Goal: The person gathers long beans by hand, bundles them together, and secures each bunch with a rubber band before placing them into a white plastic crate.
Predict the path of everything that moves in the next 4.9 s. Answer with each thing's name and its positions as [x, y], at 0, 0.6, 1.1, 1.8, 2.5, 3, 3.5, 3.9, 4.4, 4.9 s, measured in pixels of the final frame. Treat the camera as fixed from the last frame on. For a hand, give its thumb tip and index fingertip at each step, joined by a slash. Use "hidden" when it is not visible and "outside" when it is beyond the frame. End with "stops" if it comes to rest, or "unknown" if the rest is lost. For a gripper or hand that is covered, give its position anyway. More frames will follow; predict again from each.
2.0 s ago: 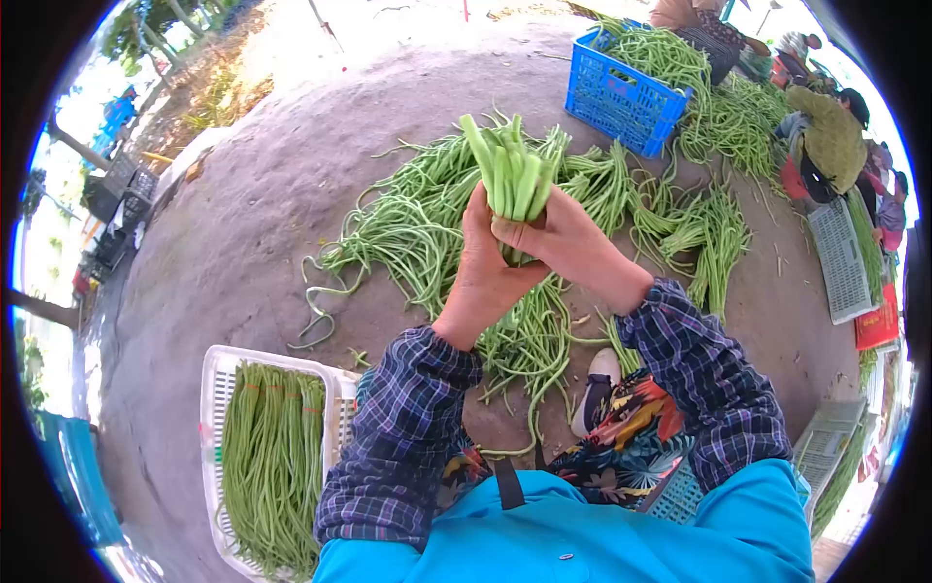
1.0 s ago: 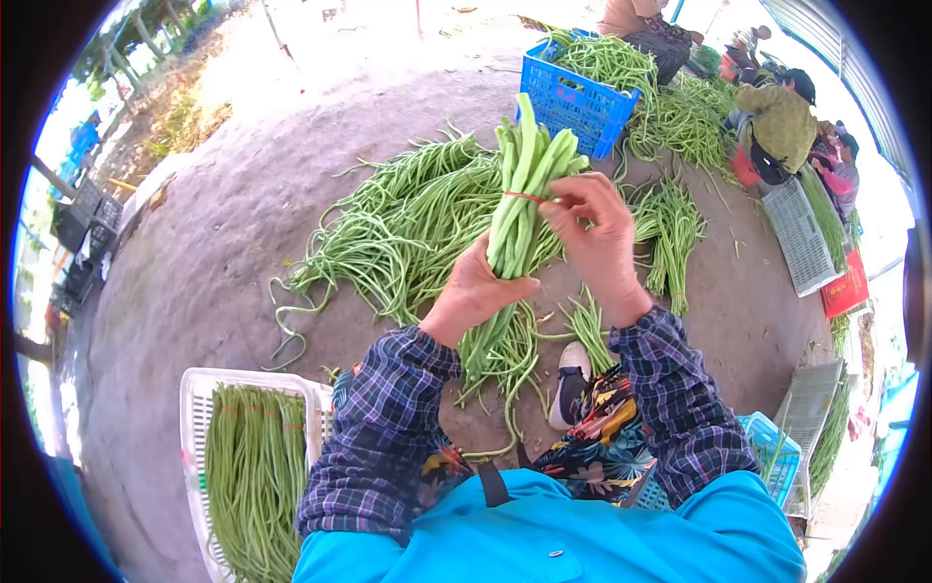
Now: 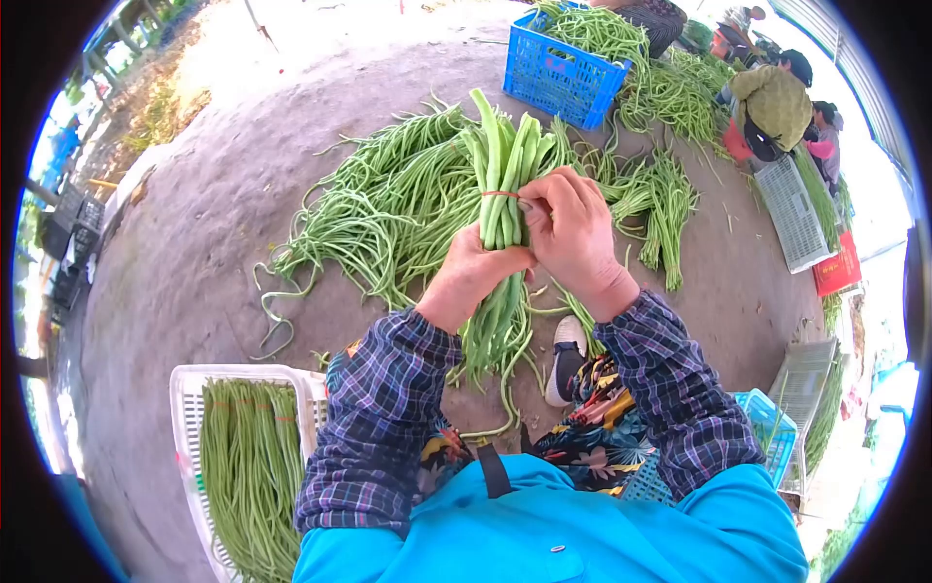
bunch of long green beans: [499, 222] [511, 229] [434, 273] [557, 214] [754, 413] [792, 472] [744, 487] [744, 494] [744, 494] hidden
red rubber band: [502, 194] [527, 220] hidden hidden hidden hidden hidden hidden hidden [699, 311]
left hand: [529, 258]/[531, 240] [503, 262]/[486, 224] [446, 310]/[448, 284] [576, 258]/[557, 208] unknown
right hand: [532, 203]/[534, 195] [547, 233]/[552, 242] [679, 202]/[679, 219] [537, 216]/[528, 185] unknown

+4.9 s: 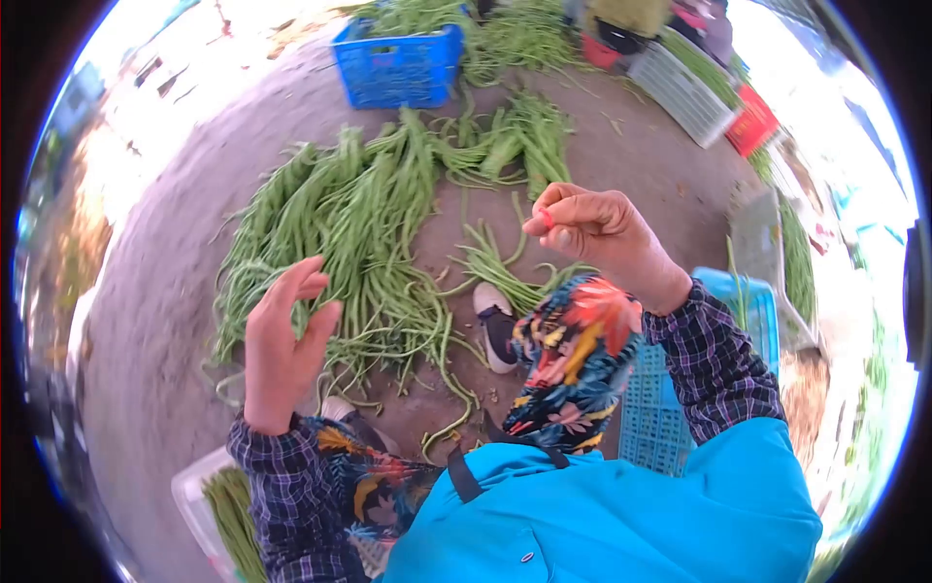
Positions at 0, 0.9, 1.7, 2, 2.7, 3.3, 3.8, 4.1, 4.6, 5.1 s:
red rubber band: [545, 217] [324, 297] [299, 287] [317, 279] [356, 261] [377, 248] hidden hidden hidden hidden
left hand: [331, 307]/[318, 260] [318, 300]/[312, 295] [288, 283]/[300, 281] [307, 277]/[319, 274] [336, 290]/[344, 303] [355, 271]/[362, 279] [299, 259]/[314, 252] [315, 264]/[316, 259] [324, 268]/[319, 272] [328, 260]/[320, 248]
right hand: [551, 243]/[532, 226] [326, 277]/[327, 322] [332, 268]/[333, 267] [327, 291]/[325, 274] [368, 216]/[369, 230] [402, 187]/[381, 187] [542, 200]/[528, 189] [578, 232]/[574, 222] [556, 227]/[552, 218] [528, 212]/[525, 206]

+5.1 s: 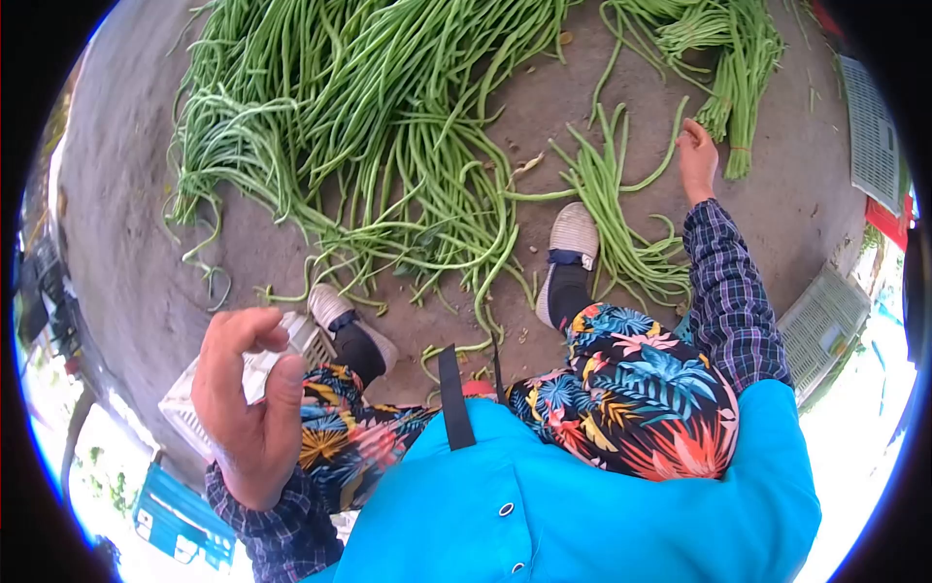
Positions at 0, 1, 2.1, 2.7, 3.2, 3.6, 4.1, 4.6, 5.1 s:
single curved long bean: [485, 329] [487, 328] [491, 237] [838, 340] hidden hidden hidden hidden hidden
leafy bean vine scrap: hidden hidden hidden hidden hidden [339, 237] outside hidden hidden
left hand: [298, 355]/[272, 315] [429, 359]/[426, 359] [491, 283]/[492, 283] [533, 300]/[531, 280] [353, 244]/[317, 258] [324, 236]/[335, 230] outside [396, 472]/[390, 463] [341, 431]/[337, 414]
right hand: [682, 135]/[682, 120] [606, 207]/[598, 196] [540, 299]/[532, 280] [855, 404]/[857, 394] [752, 446]/[755, 457] [796, 380]/[802, 366] [603, 467]/[601, 443] [591, 487]/[595, 453] [590, 468]/[597, 435]

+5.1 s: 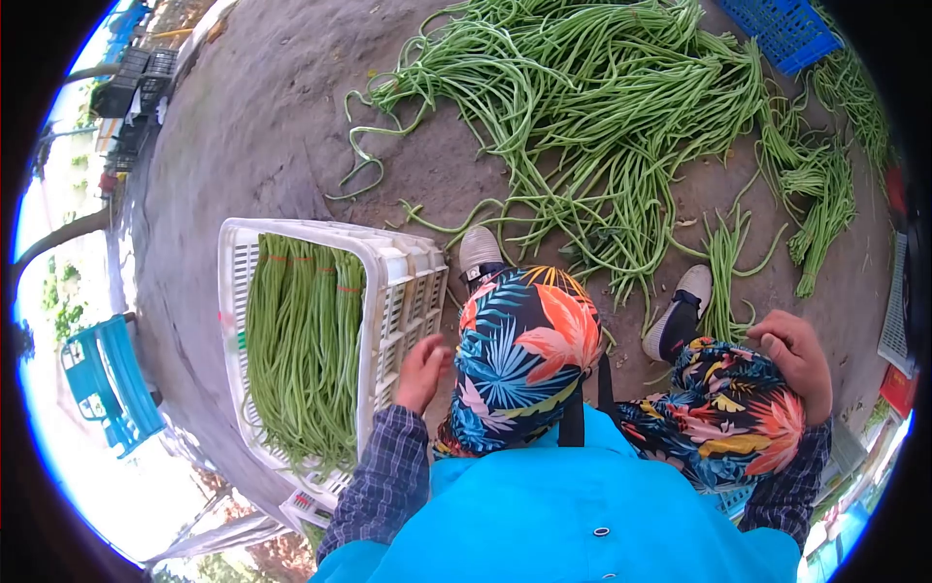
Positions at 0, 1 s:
left hand: [438, 347]/[440, 333] [724, 222]/[733, 211]
right hand: [765, 340]/[757, 337] [785, 276]/[774, 224]

